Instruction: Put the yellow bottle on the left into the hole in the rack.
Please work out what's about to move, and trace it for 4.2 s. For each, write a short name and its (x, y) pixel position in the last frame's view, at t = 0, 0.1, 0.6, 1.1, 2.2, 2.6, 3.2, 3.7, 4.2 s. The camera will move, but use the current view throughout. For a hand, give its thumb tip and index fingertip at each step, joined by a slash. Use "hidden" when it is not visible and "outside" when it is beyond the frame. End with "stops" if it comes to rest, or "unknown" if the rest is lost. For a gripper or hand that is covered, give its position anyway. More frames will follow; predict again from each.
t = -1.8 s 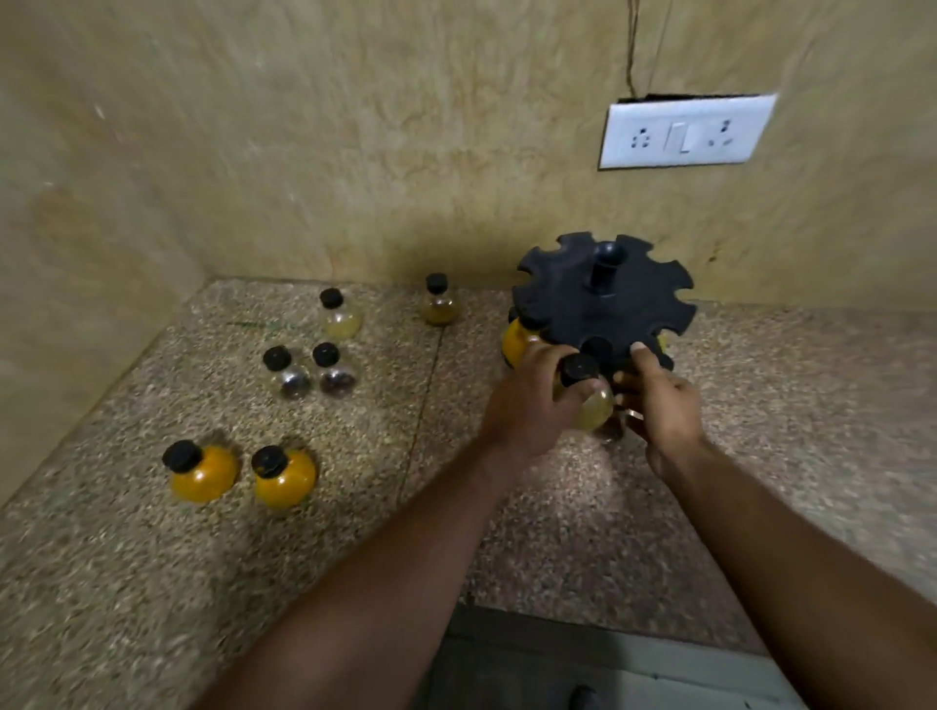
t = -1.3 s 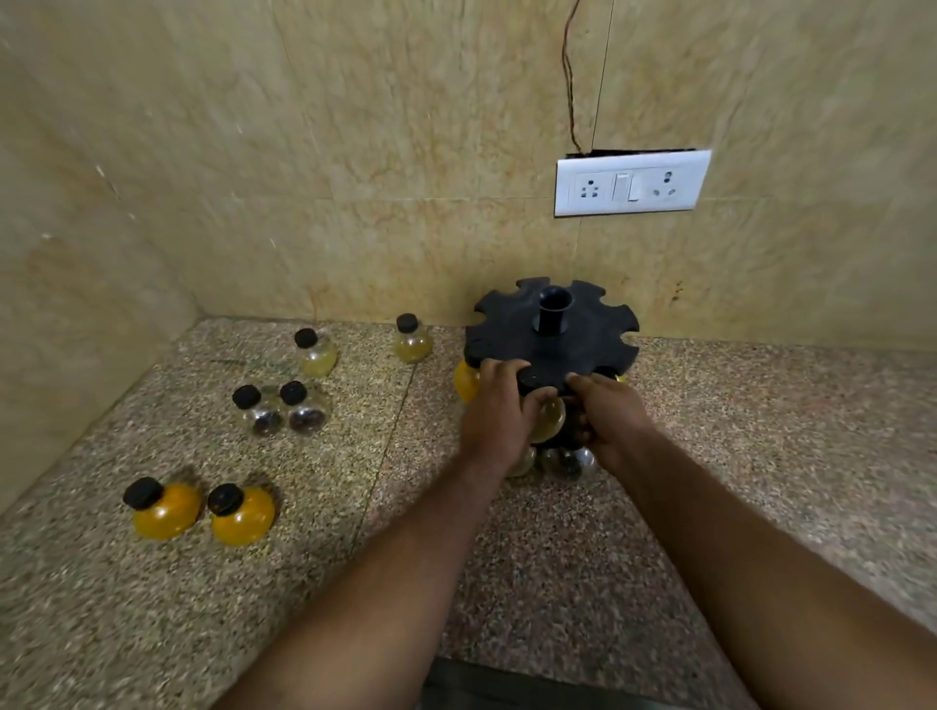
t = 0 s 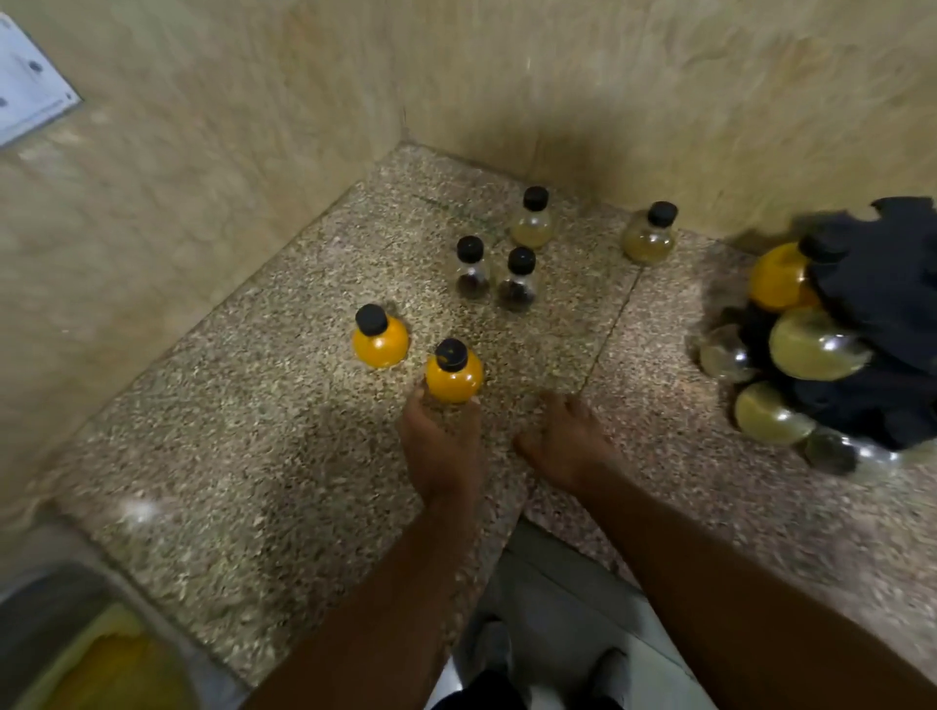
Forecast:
orange-yellow round bottle: (454, 372) (454, 372) (463, 370) (644, 395) (918, 396) (822, 334) (809, 309) stops
black rotating spice rack: (871, 329) (871, 329) (871, 329) (871, 329) (857, 307) (884, 316) (916, 325) stops
left hand: (474, 399)/(425, 391) (472, 391)/(418, 371) (476, 363)/(451, 338) (680, 391)/(646, 350) outside/(932, 329) (828, 312)/(800, 270) (632, 288)/(615, 265) (658, 232)/(640, 199) (671, 229)/(662, 200)
right hand: (516, 433)/(544, 393) (501, 442)/(535, 392) (489, 436)/(526, 385) (710, 388)/(713, 381) outside (878, 369)/(841, 378) (636, 331)/(646, 318) (598, 316)/(636, 290) (592, 307)/(635, 282)

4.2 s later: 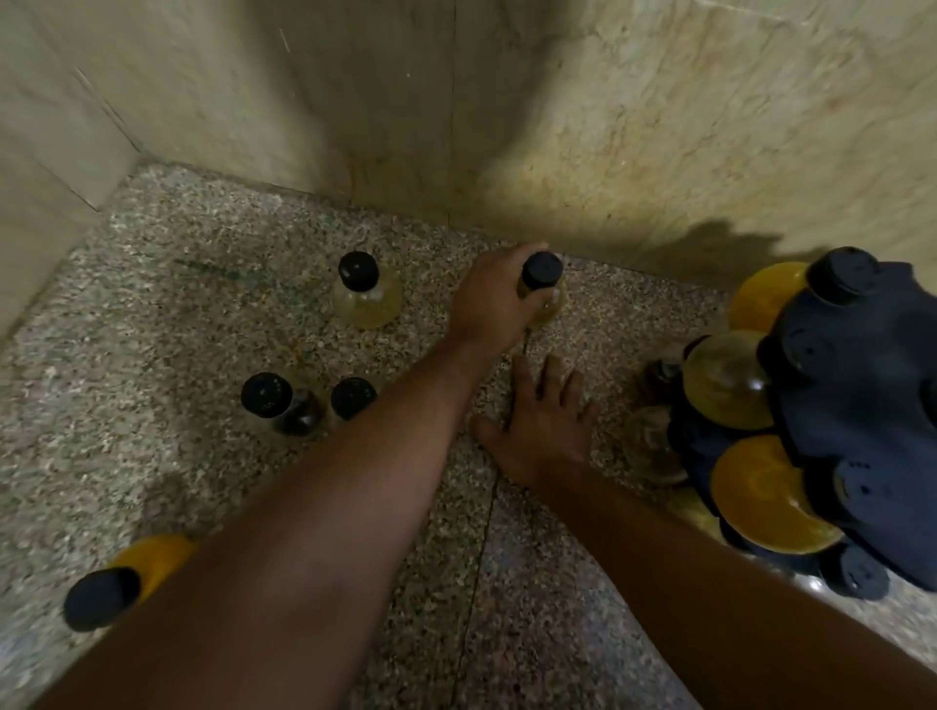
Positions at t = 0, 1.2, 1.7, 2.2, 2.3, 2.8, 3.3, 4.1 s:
amber round bottle: (539, 287) (710, 612) outside (905, 587) (891, 575) (773, 480) stops
black rotating spice rack: (857, 425) (857, 425) (878, 422) (906, 443) (905, 440) (936, 457) (828, 490) (828, 490)
left hand: (558, 291)/(539, 243) (790, 672)/(729, 599) outside outside outside/(934, 516) (748, 525)/(713, 460) (440, 507)/(392, 474) (383, 413)/(336, 381)
right hand: (475, 410)/(525, 352) (871, 672)/(828, 611) outside outside outside (911, 568)/(826, 589) (499, 532)/(497, 496) (389, 526)/(428, 422)

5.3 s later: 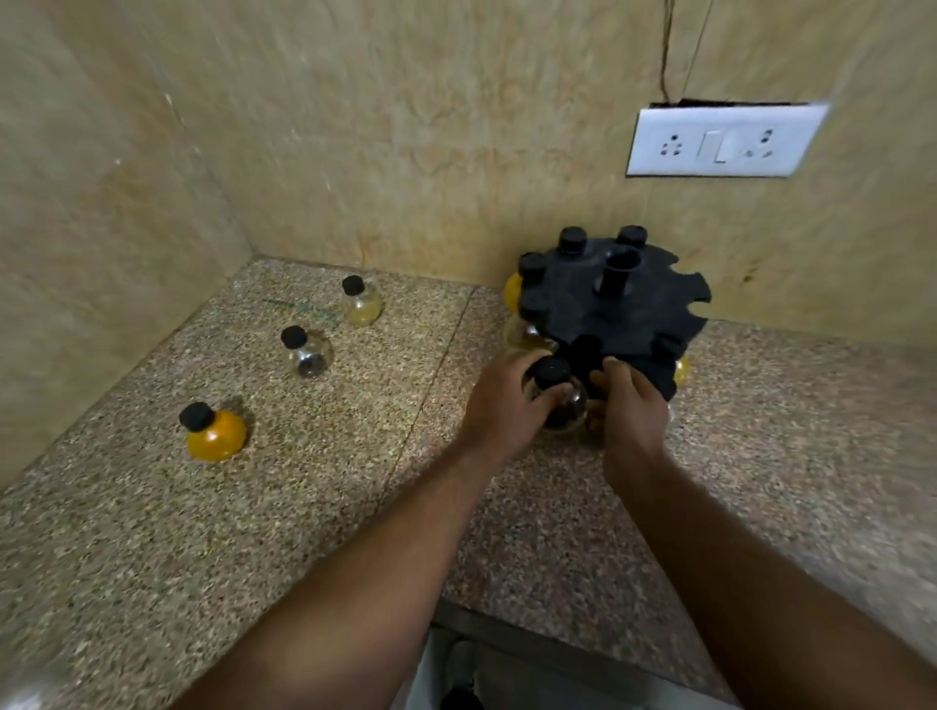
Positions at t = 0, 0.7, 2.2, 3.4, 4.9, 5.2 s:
clear bottle with dark spice: (559, 395) (585, 370) hidden (525, 289) stops
pale yellow round bottle: (360, 302) (360, 302) (359, 298) (433, 326) (554, 348) (530, 317)
black rotating spice rack: (612, 315) (610, 315) (618, 348) (618, 348) (618, 319) (615, 342)
left hand: (571, 386)/(550, 354) (589, 350)/(570, 319) (362, 293)/(340, 282) (449, 325)/(423, 299) (559, 330)/(529, 301) (476, 347)/(460, 331)
right hand: (611, 363)/(595, 367) (620, 345)/(609, 357) (367, 362)/(393, 329) (478, 365)/(469, 352) (599, 342)/(580, 360) (511, 371)/(502, 394)

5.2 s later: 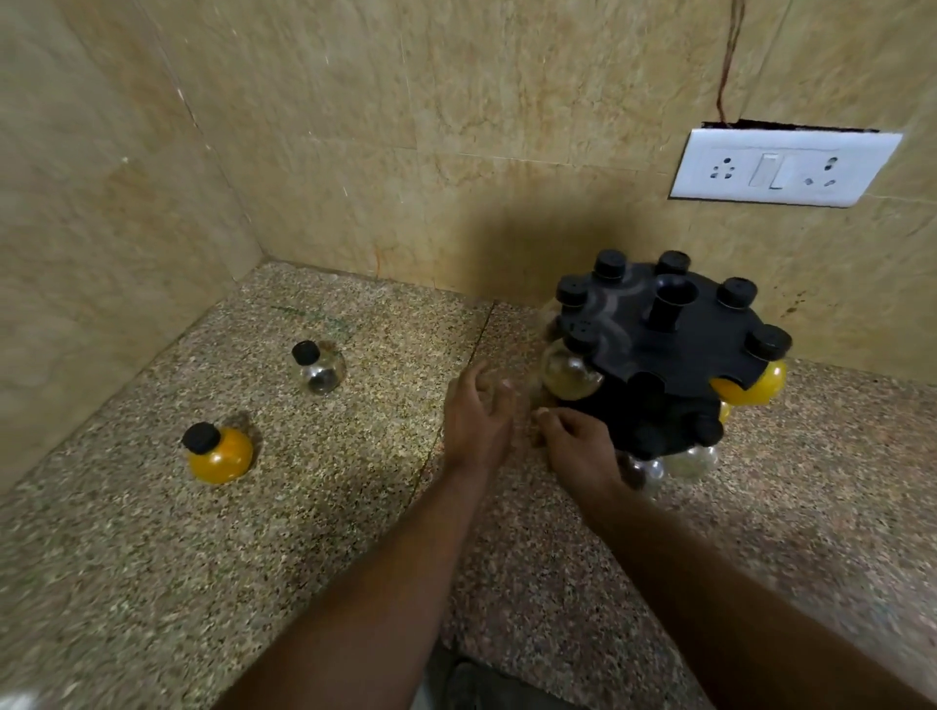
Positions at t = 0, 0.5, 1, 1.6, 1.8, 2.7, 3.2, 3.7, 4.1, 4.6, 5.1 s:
clear bottle with dark spice: (318, 366) (318, 366) (311, 361) (331, 355) (360, 359) (621, 427) (644, 409) (593, 385) (578, 371) stops
black rotating spice rack: (666, 351) (666, 351) (666, 351) (666, 351) (666, 351) (648, 340) (646, 341) (651, 348) (639, 376) stops
left hand: (504, 380)/(486, 360) (347, 379)/(318, 368) (317, 350)/(295, 341) (340, 347)/(310, 334) (373, 352)/(343, 335) (646, 423)/(618, 378) (667, 392)/(640, 354) (582, 382)/(561, 337) (441, 461)/(418, 432) (258, 480)/(217, 473) (215, 440)/(187, 431)
right hand: (543, 410)/(532, 435) (400, 398)/(410, 388) (341, 436)/(367, 385) (366, 400)/(381, 374) (404, 387)/(410, 394) (691, 393)/(670, 400) (688, 383)/(680, 398) (653, 405)/(629, 408) (480, 459)/(473, 473) (313, 489)/(331, 452) (265, 515)/(292, 448)

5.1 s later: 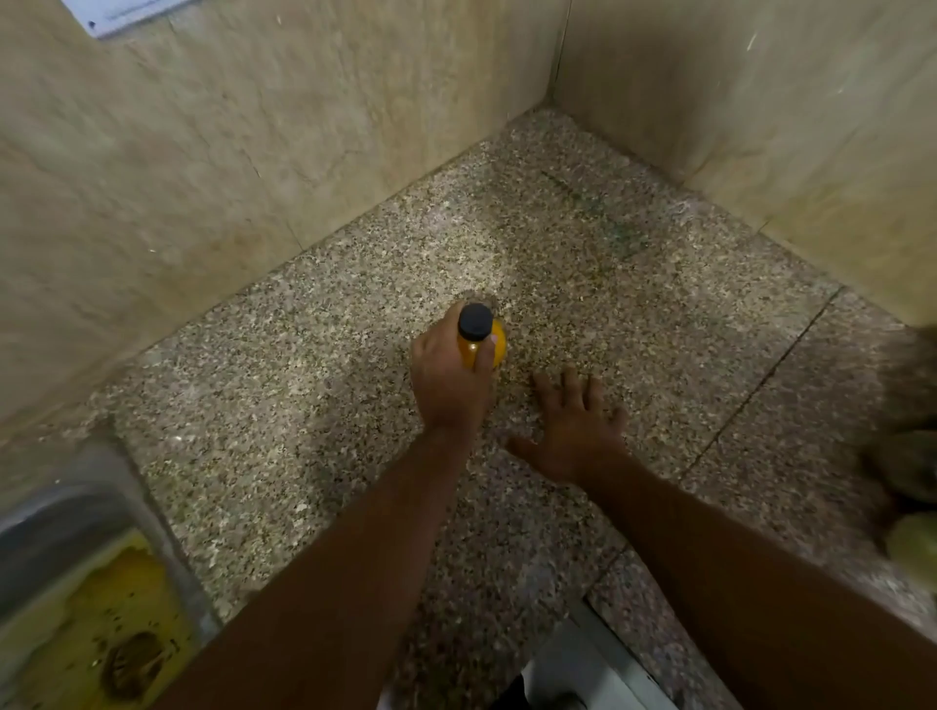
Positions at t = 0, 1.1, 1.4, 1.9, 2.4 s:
orange-yellow round bottle: (480, 338) (854, 487) outside outside outside
left hand: (489, 335)/(458, 306) (922, 513)/(881, 431) outside outside outside
right hand: (503, 434)/(541, 369) (899, 527)/(887, 498) outside outside outside

